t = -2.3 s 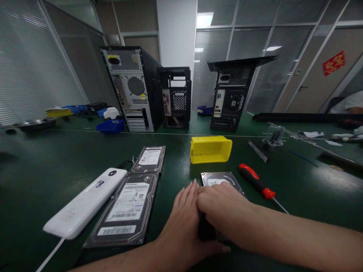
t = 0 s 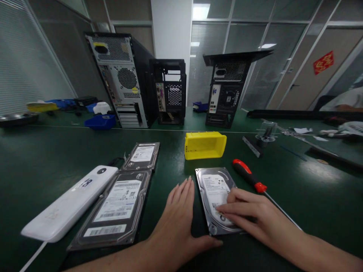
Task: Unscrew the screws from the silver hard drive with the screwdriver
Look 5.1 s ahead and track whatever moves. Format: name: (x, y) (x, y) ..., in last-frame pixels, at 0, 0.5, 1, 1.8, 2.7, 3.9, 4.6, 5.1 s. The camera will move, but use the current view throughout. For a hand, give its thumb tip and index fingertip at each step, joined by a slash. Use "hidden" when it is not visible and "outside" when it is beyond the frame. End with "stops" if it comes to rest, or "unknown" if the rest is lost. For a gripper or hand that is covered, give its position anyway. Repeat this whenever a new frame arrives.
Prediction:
left hand: (218, 248)/(198, 183) (219, 249)/(199, 183) (219, 249)/(200, 183) (217, 245)/(198, 184) (216, 242)/(206, 182) (215, 236)/(207, 191) (216, 238)/(208, 189) (216, 238)/(208, 194)
right hand: (226, 215)/(214, 214) (230, 218)/(216, 215) (228, 215)/(223, 214) (233, 222)/(216, 216) (231, 227)/(221, 221) (224, 234)/(211, 228) (221, 229)/(210, 228) (222, 230)/(211, 225)

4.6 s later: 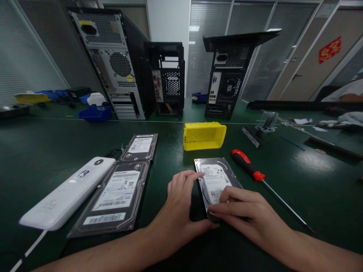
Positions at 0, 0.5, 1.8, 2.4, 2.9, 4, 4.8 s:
left hand: (214, 224)/(207, 178) (214, 223)/(206, 183) (211, 243)/(197, 192) (198, 249)/(199, 174) (198, 252)/(201, 175) (199, 248)/(203, 175) (212, 236)/(204, 172)
right hand: (219, 215)/(208, 214) (220, 216)/(209, 212) (200, 212)/(193, 213) (195, 221)/(188, 222) (197, 225)/(190, 223) (204, 213)/(198, 214) (223, 216)/(211, 219)

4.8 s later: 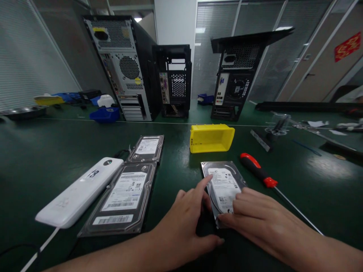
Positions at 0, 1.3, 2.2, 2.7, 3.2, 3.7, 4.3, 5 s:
red and black screwdriver: (261, 175) (261, 174) (278, 161) (275, 167) (274, 161) (271, 161) (274, 165) (274, 164)
left hand: (222, 245)/(212, 176) (228, 239)/(216, 179) (230, 239)/(217, 184) (229, 238)/(217, 184) (229, 238)/(217, 184) (229, 237)/(218, 185) stops
right hand: (234, 225)/(220, 226) (244, 165)/(246, 157) (293, 148)/(288, 101) (285, 151)/(282, 103) (282, 145)/(280, 101) (280, 146)/(279, 101) (286, 149)/(285, 99) (273, 155)/(283, 101)

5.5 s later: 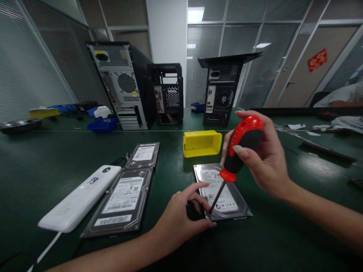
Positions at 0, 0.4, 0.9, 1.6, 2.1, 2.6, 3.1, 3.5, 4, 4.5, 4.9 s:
red and black screwdriver: (235, 158) (238, 161) (237, 159) (242, 161) (237, 160) (239, 161) (239, 159) (237, 159) (237, 158) (240, 161) (240, 160)
left hand: (216, 228)/(209, 186) (213, 217)/(210, 185) (214, 218)/(209, 185) (214, 219)/(209, 186) (213, 219)/(210, 187) (213, 219)/(209, 188) (212, 219)/(209, 188) (211, 219)/(209, 189) (212, 230)/(212, 194) (215, 235)/(213, 196) (213, 232)/(213, 198)
right hand: (232, 149)/(239, 116) (231, 157)/(243, 116) (233, 151)/(244, 115) (233, 151)/(248, 127) (251, 138)/(240, 123) (260, 134)/(245, 115) (249, 138)/(246, 122) (261, 127)/(238, 113) (262, 125)/(235, 121) (260, 125)/(236, 123) (250, 135)/(240, 132)

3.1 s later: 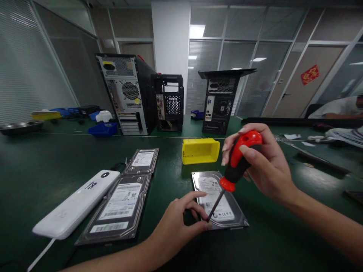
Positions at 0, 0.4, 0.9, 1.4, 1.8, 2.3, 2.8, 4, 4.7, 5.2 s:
red and black screwdriver: (234, 169) (233, 169) (233, 168) (236, 170) (236, 170) (232, 170) (231, 167) (225, 168) stops
left hand: (210, 229)/(207, 197) (209, 229)/(208, 198) (210, 241)/(210, 203) (213, 246)/(211, 205) (211, 243)/(211, 207) (212, 242)/(212, 206) (212, 243)/(212, 207) (211, 245)/(213, 209) (207, 241)/(210, 206) (210, 243)/(210, 209)
right hand: (244, 150)/(241, 135) (253, 140)/(233, 127) (254, 138)/(230, 133) (254, 138)/(231, 135) (244, 147)/(236, 143) (246, 142)/(233, 143) (242, 144)/(234, 138) (230, 134)/(225, 134) (232, 142)/(211, 134) (233, 135)/(219, 137)

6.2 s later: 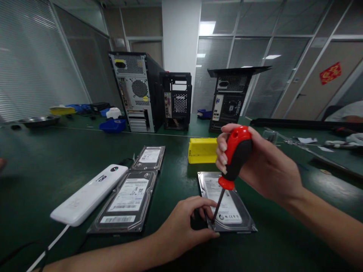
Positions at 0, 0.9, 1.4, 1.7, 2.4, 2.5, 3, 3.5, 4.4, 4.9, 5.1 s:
right hand: (251, 129)/(228, 131) (253, 132)/(243, 134) (242, 138)/(239, 135) (245, 134)/(226, 130) (243, 139)/(230, 130) (240, 143)/(234, 134) (253, 135)/(234, 138) (256, 129)/(237, 133) (239, 140)/(235, 132) (248, 135)/(236, 135) (244, 138)/(240, 137)

